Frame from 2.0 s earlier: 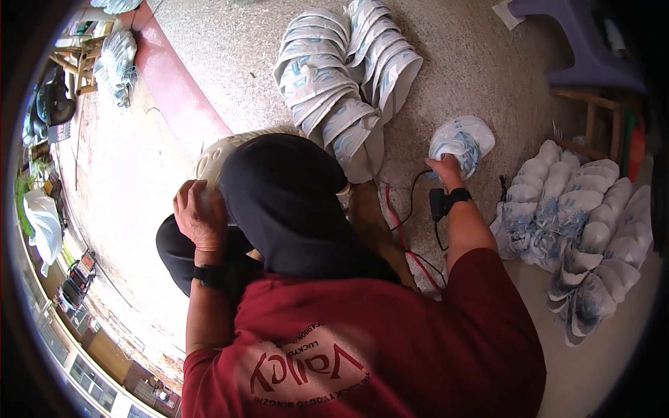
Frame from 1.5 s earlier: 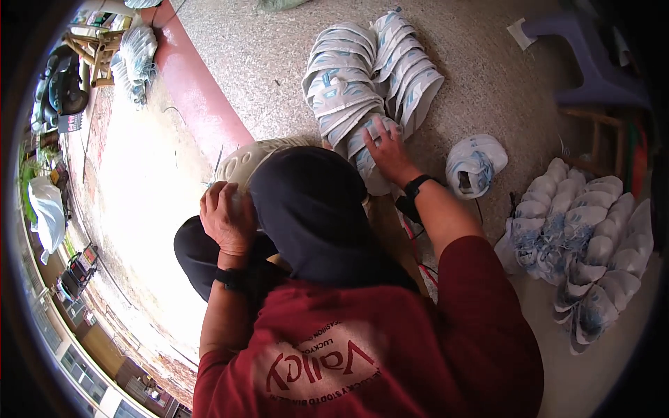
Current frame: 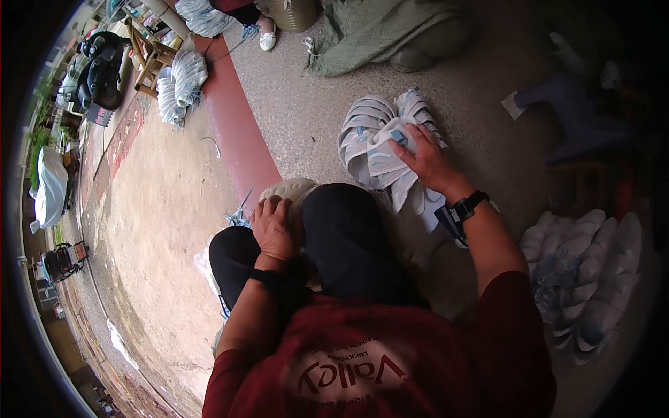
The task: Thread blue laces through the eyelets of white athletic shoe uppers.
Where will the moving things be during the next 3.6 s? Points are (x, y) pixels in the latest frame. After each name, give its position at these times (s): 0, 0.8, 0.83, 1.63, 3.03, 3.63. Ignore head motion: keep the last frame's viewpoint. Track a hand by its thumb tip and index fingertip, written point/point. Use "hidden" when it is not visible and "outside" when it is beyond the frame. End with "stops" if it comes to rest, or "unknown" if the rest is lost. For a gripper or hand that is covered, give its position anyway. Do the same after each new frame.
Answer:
stack of white shoe uppers: (406, 165) (337, 247) (337, 252) (221, 274) (256, 225) (267, 218)
left hand: (293, 216)/(288, 201) (288, 275)/(295, 247) (286, 277)/(295, 247) (221, 331)/(197, 276) (267, 265)/(253, 245) (278, 252)/(260, 231)
right hand: (408, 157)/(388, 146) (361, 272)/(344, 234) (369, 277)/(341, 233) (238, 288)/(218, 245) (307, 233)/(284, 199) (311, 229)/(286, 200)

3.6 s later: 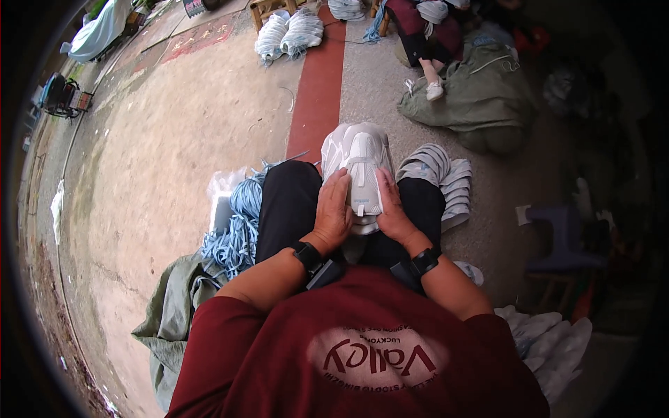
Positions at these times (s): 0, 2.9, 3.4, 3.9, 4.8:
left hand: (344, 205)/(349, 177) (230, 293)/(142, 35) (140, 350)/(52, 231) (92, 322)/(67, 272) (252, 217)/(252, 218)

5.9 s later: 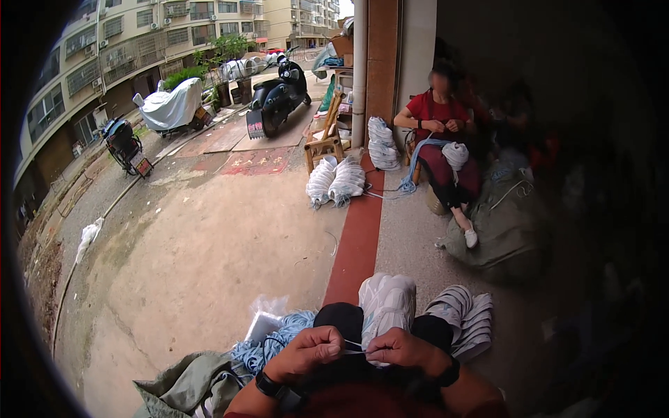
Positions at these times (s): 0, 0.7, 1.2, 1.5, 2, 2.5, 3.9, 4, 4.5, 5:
stack of white shoe uppers: (388, 308) (388, 308) (388, 308) (388, 308) (385, 313) (386, 318) (387, 311) (386, 312) (384, 315) (381, 322)
blue shoelace: (353, 345) (322, 347) (392, 340) (375, 337) (390, 326) (385, 317) (395, 315) (392, 314) (395, 314) (388, 314)
left hand: (335, 345)/(331, 351) (208, 311)/(206, 313) (392, 346)/(393, 339) (387, 336)/(382, 324) (387, 320)/(388, 323) (381, 317)/(382, 318) (391, 314)/(390, 312) (389, 315)/(388, 313) (390, 315)/(390, 311) (357, 314)/(366, 306)
right hand: (368, 357)/(372, 360) (431, 350)/(431, 352) (400, 346)/(402, 349) (386, 342)/(388, 344) (394, 327)/(402, 327) (392, 319)/(402, 321) (399, 322)/(398, 314) (398, 322)/(397, 315) (398, 318)/(400, 316) (416, 321)/(415, 319)

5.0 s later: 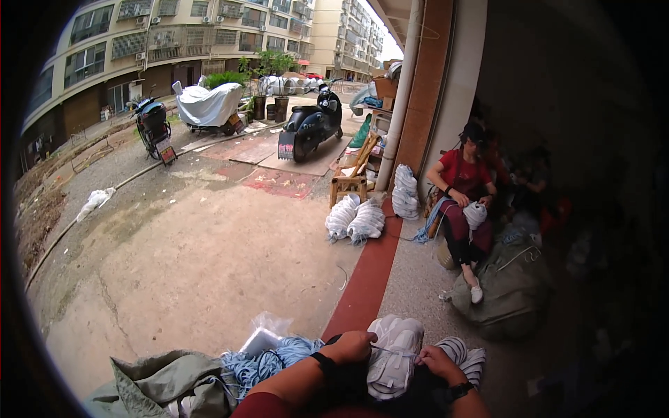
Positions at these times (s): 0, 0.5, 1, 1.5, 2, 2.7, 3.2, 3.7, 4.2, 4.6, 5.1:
blue shoelace: (394, 351) (380, 345) (392, 355) (380, 350) (384, 355) (388, 356) (386, 356) (383, 356) (384, 356) (385, 356) (390, 349)
left hand: (366, 346)/(376, 341) (337, 327)/(336, 325) (228, 276)/(233, 285) (157, 282)/(159, 289) (211, 354)/(206, 357) (388, 372)/(399, 366) (388, 370)/(402, 360) (394, 369)/(401, 362) (393, 370)/(400, 364) (391, 370)/(394, 367) (399, 362)/(395, 362)
right hand: (418, 361)/(418, 359) (426, 363)/(425, 364) (590, 387)/(593, 388) (516, 401)/(517, 400) (430, 359)/(433, 361) (412, 354)/(413, 356) (410, 354)/(414, 354) (404, 349)/(410, 354) (403, 364)/(408, 354) (406, 358)/(406, 357) (406, 358)/(405, 357)

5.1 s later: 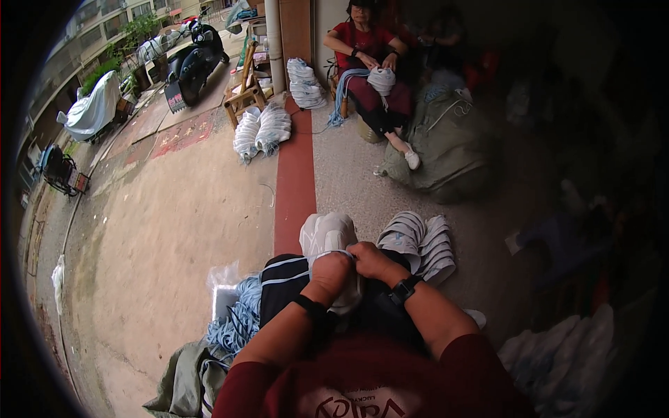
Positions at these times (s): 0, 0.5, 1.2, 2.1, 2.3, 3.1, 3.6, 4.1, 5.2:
stack of white shoe uppers: (330, 249) (328, 255) (328, 255) (330, 256) (332, 254) (333, 256) (333, 254) (334, 255) (335, 268)
blue shoelace: (329, 254) (317, 271) (315, 272) (309, 265) (322, 256) (333, 253) (328, 256) (330, 259) (377, 306)
left hand: (345, 266)/(342, 266) (337, 300)/(336, 306) (313, 293)/(313, 296) (324, 277)/(323, 283) (323, 255)/(322, 261) (329, 254)/(323, 256) (326, 263)/(325, 257) (326, 268)/(326, 265) (372, 335)/(381, 327)
right hand: (351, 259)/(349, 258) (343, 283)/(340, 279) (322, 278)/(326, 284) (338, 276)/(331, 265) (338, 270)/(333, 257) (339, 261)/(338, 254) (331, 262)/(335, 260) (332, 268)/(338, 267) (382, 291)/(358, 306)

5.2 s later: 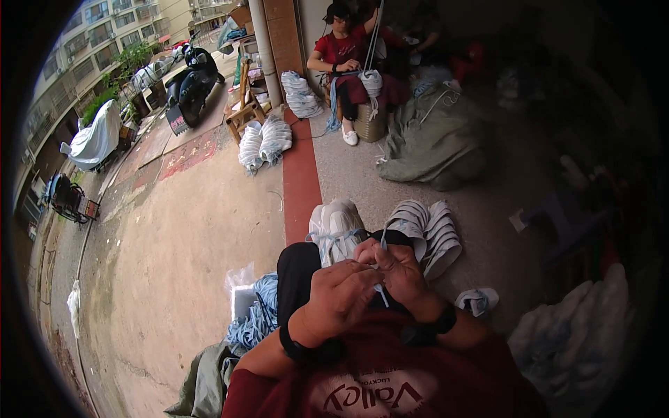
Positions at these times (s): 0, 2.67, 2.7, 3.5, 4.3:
blue shoelace: (378, 261) (356, 274) (355, 274) (345, 268) (349, 269)
left hand: (377, 288)/(382, 276) (375, 279)/(368, 275) (374, 280)/(368, 276) (352, 258)/(355, 272) (359, 264)/(356, 272)
right hand: (382, 247)/(363, 267) (347, 225)/(351, 223) (347, 231)/(349, 229) (324, 228)/(327, 226) (356, 231)/(356, 235)

